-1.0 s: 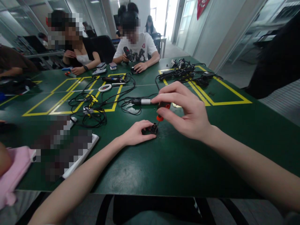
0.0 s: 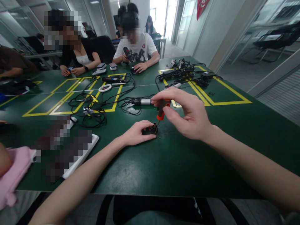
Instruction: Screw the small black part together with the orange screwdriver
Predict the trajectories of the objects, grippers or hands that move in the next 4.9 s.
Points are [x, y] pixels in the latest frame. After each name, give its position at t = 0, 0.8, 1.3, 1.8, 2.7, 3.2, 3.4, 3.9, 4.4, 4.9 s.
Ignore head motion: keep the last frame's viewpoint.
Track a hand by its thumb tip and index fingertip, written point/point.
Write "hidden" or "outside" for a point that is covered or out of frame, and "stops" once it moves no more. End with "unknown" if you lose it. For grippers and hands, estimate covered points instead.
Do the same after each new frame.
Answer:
right hand: [162, 107]/[148, 104] [156, 108]/[149, 106] [159, 108]/[152, 108] [161, 107]/[151, 108] [158, 109]/[153, 113] [163, 107]/[149, 102] [158, 108]/[153, 109] [158, 107]/[152, 108] [158, 105]/[154, 110] [159, 110]/[158, 111]

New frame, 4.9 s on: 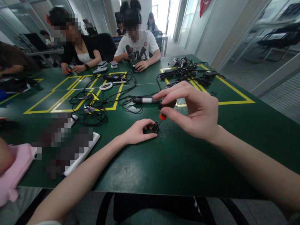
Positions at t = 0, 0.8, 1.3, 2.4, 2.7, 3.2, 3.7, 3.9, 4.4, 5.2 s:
right hand: [161, 108]/[160, 109] [162, 106]/[153, 104] [162, 106]/[152, 104] [163, 106]/[156, 105] [161, 108]/[152, 107] [161, 108]/[161, 114] [162, 106]/[166, 106] [163, 104]/[165, 101] [165, 103]/[159, 103] [159, 109]/[152, 106]

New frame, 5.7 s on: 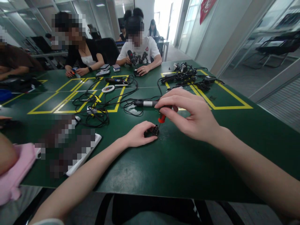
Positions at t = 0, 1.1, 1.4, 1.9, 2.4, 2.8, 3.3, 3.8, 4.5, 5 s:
orange and black screwdriver: [163, 115] [162, 108] [164, 109] [163, 112] [164, 112] [165, 110] [163, 110] [162, 110] [163, 109] [160, 108]
right hand: [160, 109]/[154, 112] [156, 109]/[154, 108] [154, 106]/[159, 110] [154, 109]/[159, 113] [156, 110]/[161, 113] [152, 107]/[163, 111] [149, 107]/[160, 113] [154, 109]/[156, 110] [151, 104]/[157, 108] [152, 107]/[152, 107]

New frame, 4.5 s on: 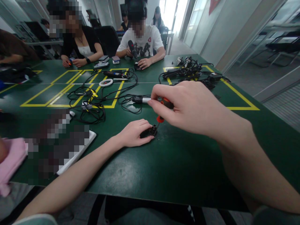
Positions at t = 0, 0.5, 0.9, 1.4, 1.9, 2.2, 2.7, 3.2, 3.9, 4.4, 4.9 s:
right hand: [150, 102]/[156, 106] [151, 106]/[151, 106] [153, 103]/[154, 104] [152, 98]/[153, 102] [146, 100]/[153, 102] [149, 100]/[151, 101] [147, 100]/[152, 103] [145, 100]/[152, 105] [144, 101]/[153, 107] [149, 101]/[153, 105] [151, 104]/[151, 104]

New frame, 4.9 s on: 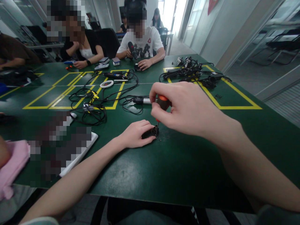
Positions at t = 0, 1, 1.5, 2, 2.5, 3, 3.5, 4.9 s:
left hand: [155, 137]/[154, 133] [155, 137]/[154, 134] [154, 138]/[155, 133] [154, 135]/[154, 129] [152, 134]/[152, 130] [152, 132]/[154, 128] [152, 132]/[155, 126] [154, 135]/[155, 127]
right hand: [152, 105]/[152, 105] [145, 102]/[154, 108] [148, 102]/[154, 107] [147, 102]/[151, 104] [154, 103]/[145, 97] [159, 103]/[146, 97] [158, 98]/[143, 93] [157, 101]/[143, 100]

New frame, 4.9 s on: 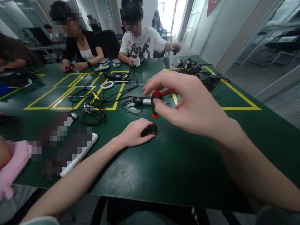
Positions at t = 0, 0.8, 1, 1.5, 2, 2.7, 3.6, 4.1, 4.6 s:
left hand: [154, 135]/[154, 127] [154, 136]/[154, 131] [154, 136]/[154, 131] [150, 134]/[154, 131] [147, 129]/[154, 129] [148, 128]/[155, 127] [150, 125]/[154, 129] [150, 125]/[153, 128] [147, 137]/[153, 128]
right hand: [156, 101]/[143, 101] [149, 103]/[144, 103] [150, 103]/[143, 102] [151, 103]/[143, 104] [151, 103]/[144, 107] [155, 103]/[143, 104] [150, 105]/[140, 105] [151, 105]/[141, 107] [154, 103]/[138, 105]

